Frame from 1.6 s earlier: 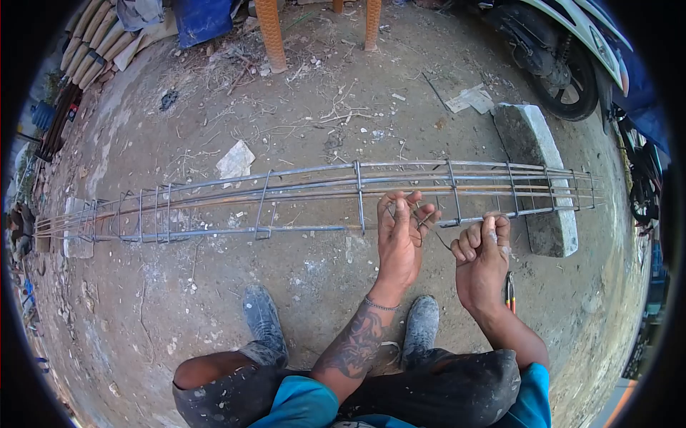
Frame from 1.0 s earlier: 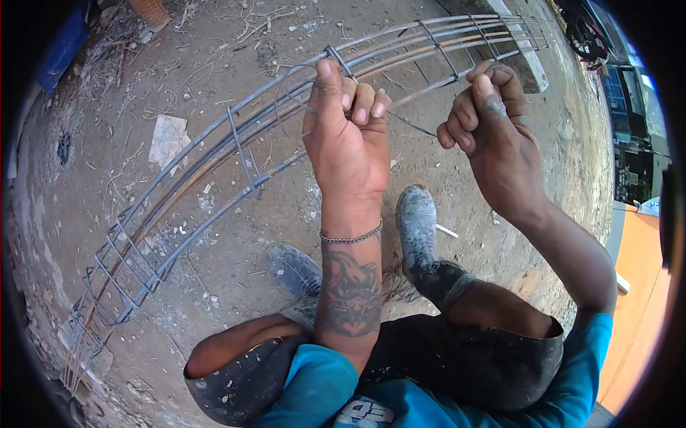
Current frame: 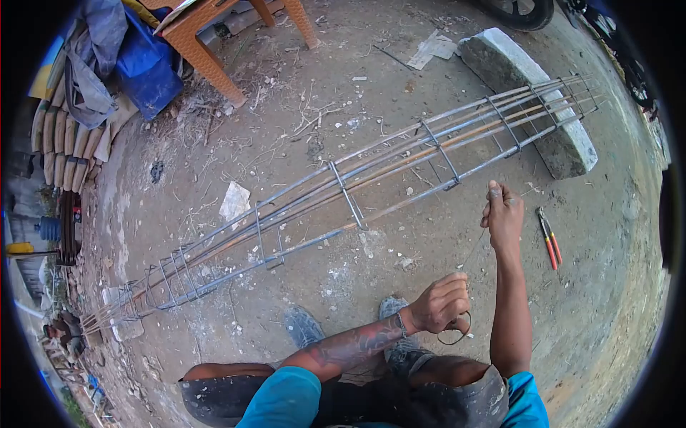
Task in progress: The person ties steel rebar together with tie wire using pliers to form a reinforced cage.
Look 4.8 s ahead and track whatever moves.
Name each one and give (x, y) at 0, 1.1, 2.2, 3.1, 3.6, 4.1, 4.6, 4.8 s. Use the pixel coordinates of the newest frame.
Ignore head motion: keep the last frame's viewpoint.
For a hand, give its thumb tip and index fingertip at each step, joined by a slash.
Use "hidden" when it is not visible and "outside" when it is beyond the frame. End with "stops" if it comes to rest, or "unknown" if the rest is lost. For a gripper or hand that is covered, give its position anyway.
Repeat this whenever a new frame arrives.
long steel rebar cage: (295, 212) (295, 212) (255, 232) (219, 252) (214, 257) stops
left hand: (470, 335)/(463, 309) (365, 233)/(346, 216) (240, 222)/(232, 219) (241, 271)/(234, 278) (153, 299)/(144, 300) (159, 306)/(158, 309) (155, 297)/(155, 297) (163, 295)/(156, 294)
right hand: (492, 181)/(487, 197) (395, 235)/(389, 233) (263, 268)/(255, 233) (260, 205)/(267, 200) (264, 202)/(267, 199) stops

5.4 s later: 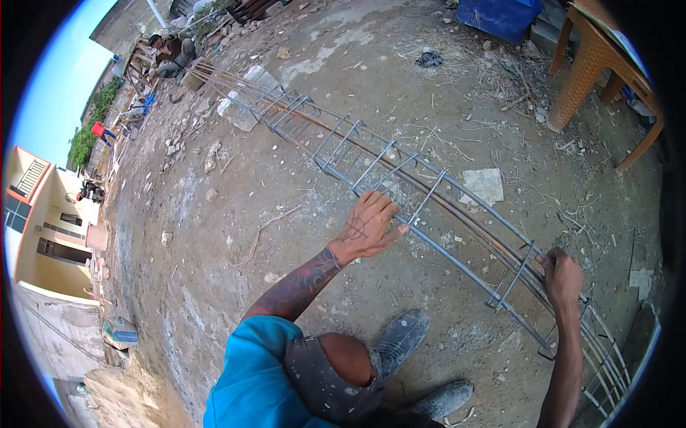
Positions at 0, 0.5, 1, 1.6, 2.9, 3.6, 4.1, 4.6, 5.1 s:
long steel rebar cage: (456, 217) (452, 216) (456, 207) (425, 205) (452, 219) stops
rectangular steel stirrup: (426, 199) (426, 199) (426, 199) (426, 199) (427, 201) (444, 213) stops
left hand: (403, 230)/(395, 213) (407, 226)/(397, 212) (351, 214)/(345, 196) (280, 104)/(275, 102) (412, 212)/(416, 197) (453, 233)/(438, 223) (512, 293)/(499, 291) (429, 199)/(427, 194) (382, 163)/(379, 156)
right hand: (541, 258)/(549, 263) (538, 259)/(546, 262) (536, 261)/(546, 264) (546, 273)/(551, 269) (443, 331)/(458, 339) (504, 310)/(556, 318) (497, 311)/(554, 317) (449, 265)/(506, 263) (441, 251)/(493, 257)

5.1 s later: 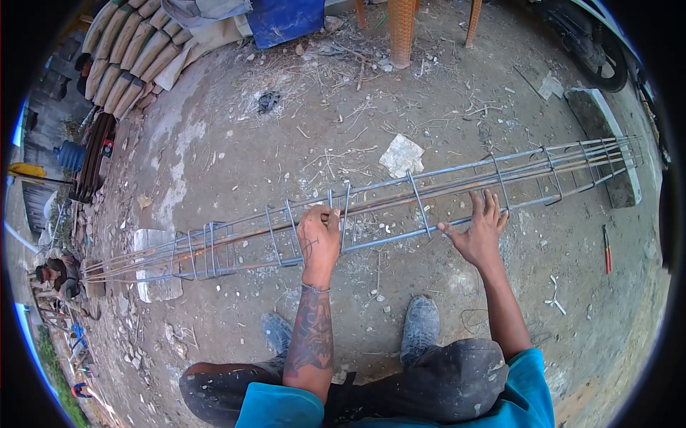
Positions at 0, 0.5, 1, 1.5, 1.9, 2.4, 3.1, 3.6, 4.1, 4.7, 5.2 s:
long steel rebar cage: (407, 201) (407, 201) (407, 201) (407, 201) (409, 197) (402, 201) (378, 209) stops
rectangular steel stirrup: (330, 212) (296, 228) (292, 231) (292, 231) (292, 231) (292, 231) (292, 231) (292, 231) (292, 231) (348, 226) (354, 232)
rectangular steel stirrup: (294, 230) (294, 230) (294, 230) (294, 230) (294, 230) (294, 230) (294, 230) (294, 230) (258, 243) (289, 234) (289, 234)
left hand: (338, 216)/(328, 214) (312, 220)/(305, 221) (435, 211)/(426, 217) (416, 207)/(412, 206) (402, 180)/(390, 180) (399, 181)/(390, 180) (276, 184)/(278, 177) (258, 228)/(260, 205) (260, 244)/(257, 204) (349, 236)/(355, 190) (347, 254)/(351, 199)
right hand: (441, 228)/(474, 193) (436, 234)/(475, 195) (440, 236)/(477, 197) (477, 216)/(492, 198) (449, 231)/(452, 222) (446, 237)/(450, 226) (341, 239)/(354, 216) (336, 248)/(352, 229) (385, 240)/(401, 220) (392, 235)/(429, 207) (442, 229)/(480, 188)

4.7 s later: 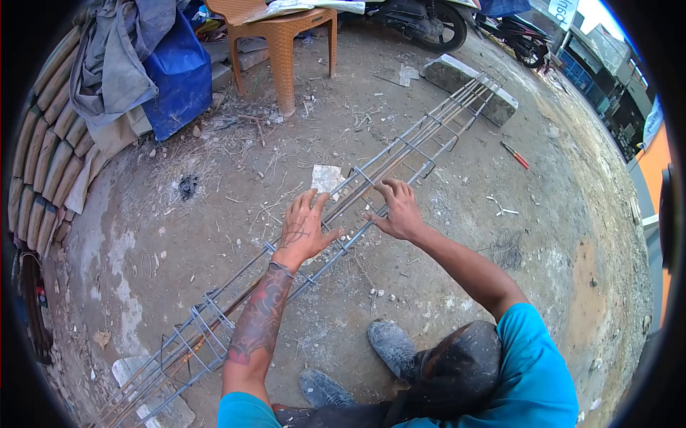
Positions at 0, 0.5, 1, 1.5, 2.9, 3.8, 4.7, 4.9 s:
rectangular steel stirrup: (330, 232) (337, 234) (324, 225) (324, 225) (327, 235) (320, 239) (262, 284) (265, 289)
left hand: (338, 235)/(324, 196) (343, 252)/(322, 208) (389, 211)/(383, 188) (294, 215)/(287, 203) (337, 234)/(306, 204) (313, 226)/(290, 204) (281, 288)/(245, 250) (288, 319)/(256, 258)
right hand: (367, 218)/(379, 184) (395, 199)/(402, 159) (429, 163)/(428, 160) (383, 189)/(390, 166) (343, 251)/(357, 204) (340, 258)/(355, 205) (297, 314)/(294, 269) (295, 315)/(295, 267)

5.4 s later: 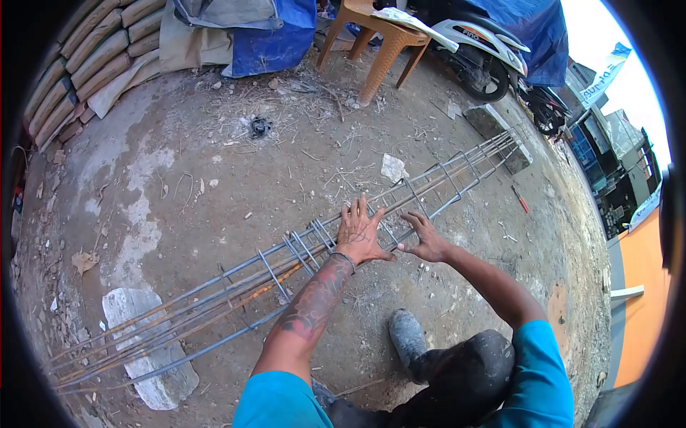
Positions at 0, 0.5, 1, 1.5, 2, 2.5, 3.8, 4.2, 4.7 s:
rectangular steel stirrup: (386, 230) (379, 231) (378, 231) (372, 225) stops
rectangular steel stirrup: (326, 235) (326, 235) (326, 235) (326, 235) (333, 252) (339, 265) stops
rectangular steel stirrup: (227, 291) (227, 291) (227, 291) (227, 291) (238, 292) (266, 287) (233, 285) (226, 289) (214, 308)
left hand: (389, 259)/(379, 205) (394, 250)/(372, 206) (392, 253)/(372, 203) (285, 236)/(268, 218) (239, 287)/(218, 273) (220, 324)/(209, 312) (237, 304)/(236, 309) (232, 315)/(231, 321) (216, 312)/(203, 315)
right hand: (396, 252)/(404, 216) (391, 246)/(404, 212) (389, 247)/(404, 213) (387, 247)/(401, 213) (328, 271)/(329, 253) (285, 283)/(283, 262) (217, 260)/(222, 261) (209, 268)/(218, 268) (316, 273)/(307, 257)

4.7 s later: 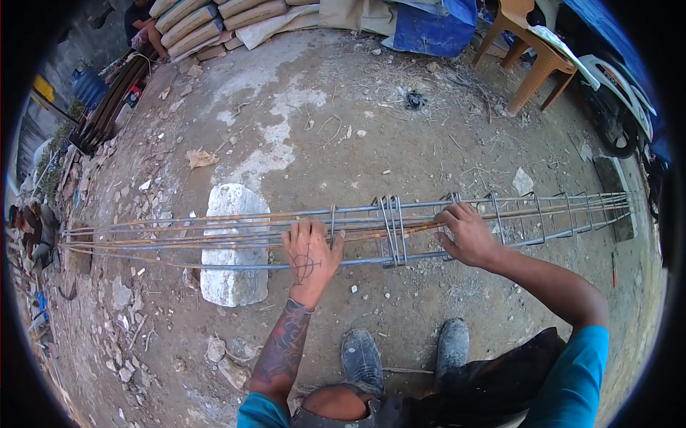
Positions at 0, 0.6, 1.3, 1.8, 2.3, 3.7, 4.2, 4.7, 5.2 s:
rectangular steel stirrup: (470, 233) (470, 233) (470, 233) (470, 233) (472, 220) (453, 227) stops
rectangular steel stirrup: (332, 232) (334, 235) (334, 235) (334, 235) (334, 235) (334, 235) (334, 235) (296, 225) (254, 240)
left hand: (336, 234)/(321, 232) (325, 256)/(317, 237) (335, 260)/(324, 257) (333, 278)/(322, 264) (473, 262)/(477, 235) (441, 237)/(433, 229) (404, 243)/(403, 229) (304, 241)/(305, 217) (457, 263)/(465, 226)
right hand: (441, 237)/(438, 220) (412, 203)/(416, 199) (413, 204)/(416, 201) (416, 206)/(421, 201) (483, 265)/(500, 234) (502, 248)/(523, 216) (441, 226)/(444, 212) (390, 236)/(395, 222) (465, 275)/(489, 237)

